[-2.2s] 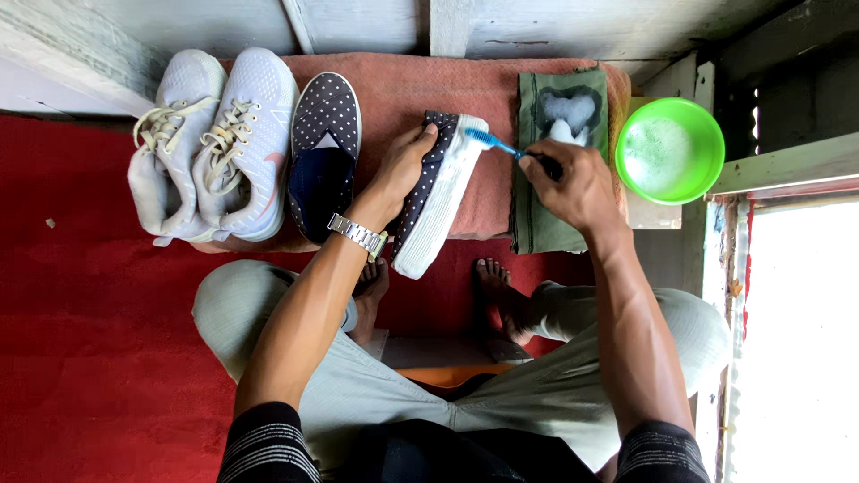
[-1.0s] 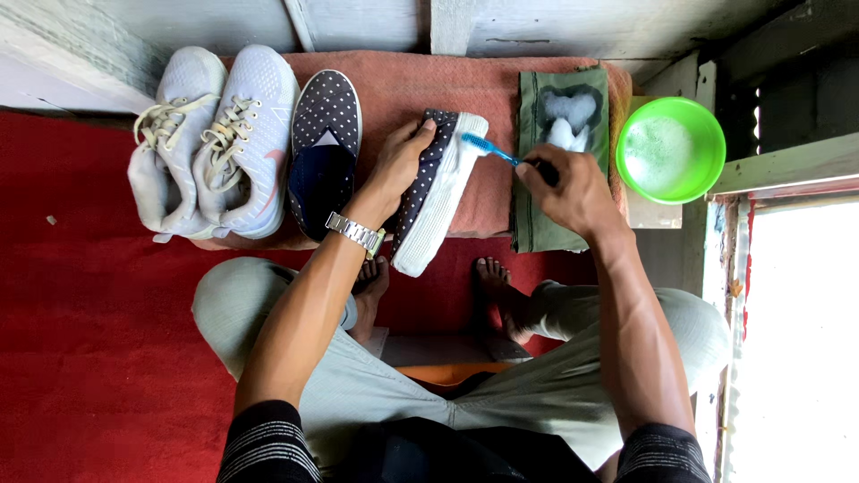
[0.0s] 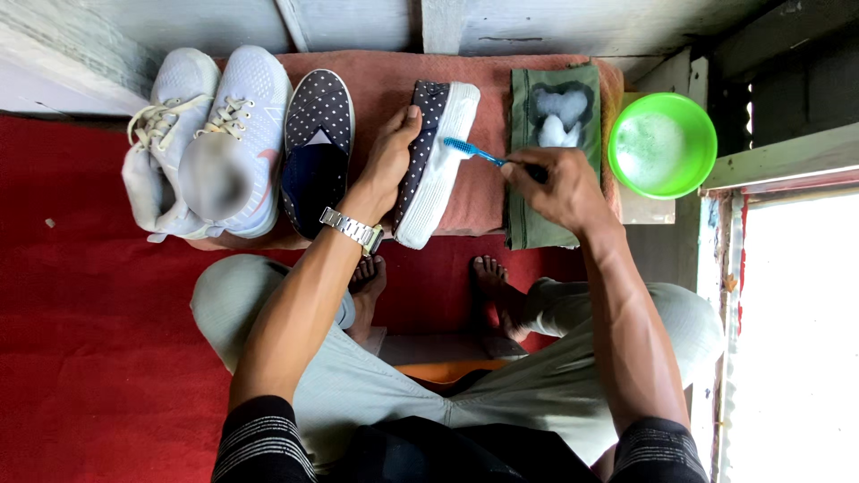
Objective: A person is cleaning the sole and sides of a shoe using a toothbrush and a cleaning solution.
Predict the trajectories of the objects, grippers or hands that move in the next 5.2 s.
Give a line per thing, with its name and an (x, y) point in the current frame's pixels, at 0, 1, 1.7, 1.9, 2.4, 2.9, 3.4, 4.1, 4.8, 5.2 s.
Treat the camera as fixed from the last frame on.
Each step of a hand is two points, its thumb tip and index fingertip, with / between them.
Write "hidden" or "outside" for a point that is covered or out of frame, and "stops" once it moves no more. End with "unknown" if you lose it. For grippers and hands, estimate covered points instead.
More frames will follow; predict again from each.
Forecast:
navy polka-dot slip-on shoe: (435, 161) (437, 154) (438, 152) (437, 155) (437, 152) (435, 140) stops
blue toothbrush: (495, 161) (493, 165) (489, 166) (479, 194) (492, 162) (481, 197) (486, 181) (468, 207) (465, 221) (467, 217)
left hand: (420, 104)/(432, 118) (422, 117)/(426, 133) (421, 118)/(425, 136) (421, 119)/(425, 135) (423, 115)/(425, 135) (417, 99)/(432, 107) (415, 101)/(426, 118) (416, 103)/(421, 125) (416, 104)/(411, 105) (417, 104)/(411, 102)
right hand: (509, 168)/(504, 162) (508, 171)/(497, 169) (506, 174)/(500, 166) (498, 196)/(490, 192) (505, 175)/(500, 167) (493, 202)/(489, 194) (500, 189)/(498, 175) (487, 217)/(482, 209) stops

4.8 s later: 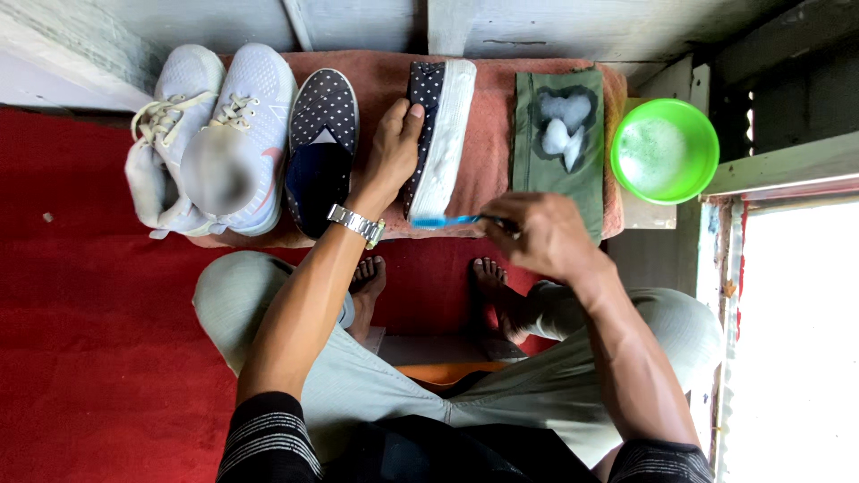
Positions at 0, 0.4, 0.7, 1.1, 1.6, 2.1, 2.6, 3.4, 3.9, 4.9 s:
navy polka-dot slip-on shoe: (438, 141) (439, 141) (438, 141) (439, 141) (438, 140) (438, 139) (439, 161) (437, 162) (439, 163) (433, 174)
blue toothbrush: (468, 220) (471, 216) (465, 222) (474, 210) (480, 200) (484, 186) (476, 202) (496, 166) (499, 170) (512, 151)
left hand: (421, 103)/(416, 104) (422, 103)/(416, 101) (422, 106)/(416, 102) (422, 104)/(416, 101) (424, 104)/(414, 99) (418, 100)/(432, 111) (431, 119)/(439, 133) (437, 125)/(433, 144) (436, 130)/(429, 145) (429, 142)/(422, 157)
right hand: (488, 225)/(485, 214) (489, 221)/(487, 214) (480, 226)/(481, 217) (491, 222)/(495, 214) (493, 212)/(493, 202) (497, 192)/(501, 180) (493, 213)/(488, 203) (507, 173)/(505, 166) (517, 174)/(504, 172) (525, 163)/(522, 153)

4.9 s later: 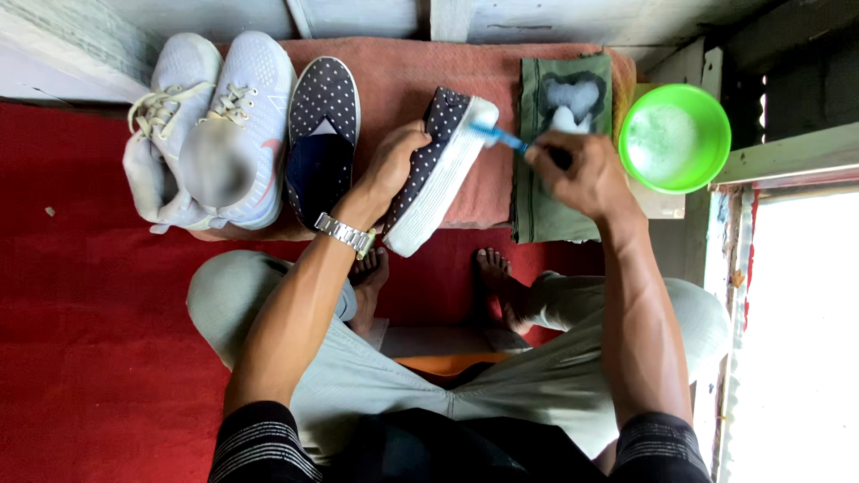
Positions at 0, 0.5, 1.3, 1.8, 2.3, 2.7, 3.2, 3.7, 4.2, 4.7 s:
blue toothbrush: (518, 145) (506, 160) (516, 137) (514, 146) (505, 155) (516, 133) (505, 155) (540, 112) (510, 142) (534, 122)
left hand: (433, 137)/(426, 152) (443, 126)/(441, 144) (440, 127)/(438, 143) stops
right hand: (531, 158)/(528, 147) (523, 169)/(517, 161) (533, 148)/(527, 148) (530, 151)/(522, 150) (523, 160)/(515, 156) (529, 148)/(528, 139) (519, 157)/(510, 155) (553, 132)/(553, 130) (525, 150)/(519, 150) (547, 137)/(544, 141)

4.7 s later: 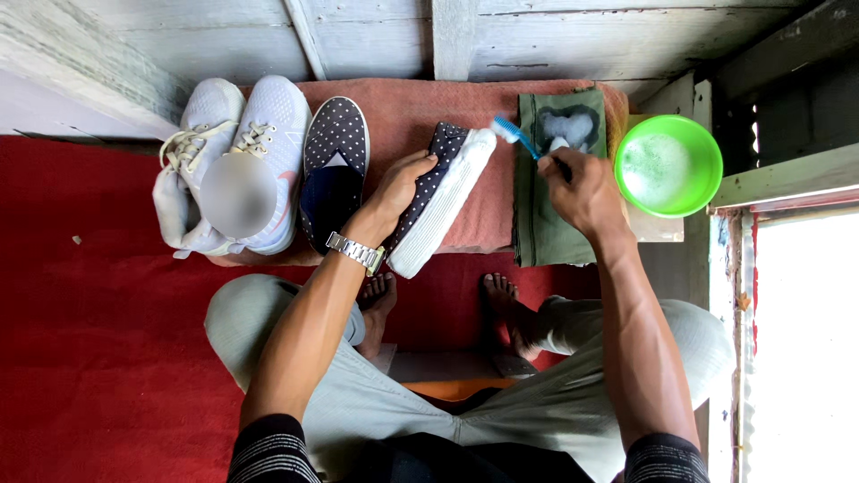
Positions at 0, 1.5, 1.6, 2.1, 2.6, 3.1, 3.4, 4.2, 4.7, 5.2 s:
navy polka-dot slip-on shoe: (438, 196) (449, 201) (451, 198) (442, 178) (440, 163) (443, 159) (436, 155) (465, 165) (453, 155) (427, 140)
blue toothbrush: (533, 152) (545, 147) (542, 154) (499, 181) (489, 217) (496, 181) (477, 220) (542, 149) (488, 218) (535, 205)
left hand: (443, 155)/(443, 166) (454, 166)/(453, 178) (453, 164)/(453, 177) (440, 139)/(442, 159) (431, 119)/(433, 133) (427, 104)/(437, 108) (407, 114)/(425, 102) (455, 134)/(463, 149) (439, 120)/(443, 140) (399, 97)/(414, 96)
right hand: (545, 165)/(544, 169) (559, 158)/(551, 172) (554, 162)/(548, 178) (513, 180)/(511, 193) (506, 220)/(498, 227) (498, 186)/(491, 193) (481, 229)/(470, 225) (550, 160)/(549, 170) (498, 221)/(500, 221) (563, 210)/(547, 207)

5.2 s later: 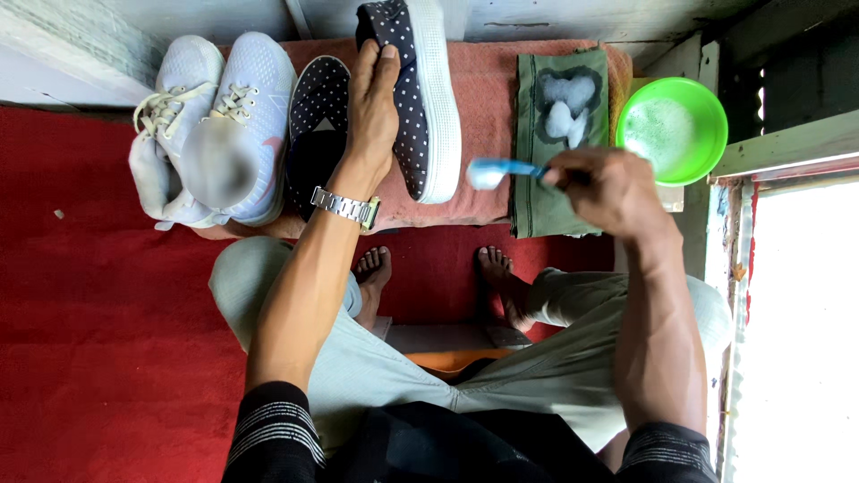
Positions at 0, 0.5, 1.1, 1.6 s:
navy polka-dot slip-on shoe: (419, 99) (421, 100) (456, 87) (447, 89)
blue toothbrush: (532, 170) (505, 208) (684, 131) (661, 152)
left hand: (388, 50)/(404, 49) (389, 51)/(401, 48) (441, 64)/(433, 92) (431, 70)/(433, 94)
right hand: (561, 175)/(544, 173) (523, 211)/(520, 210) (696, 150)/(689, 160) (666, 164)/(675, 176)

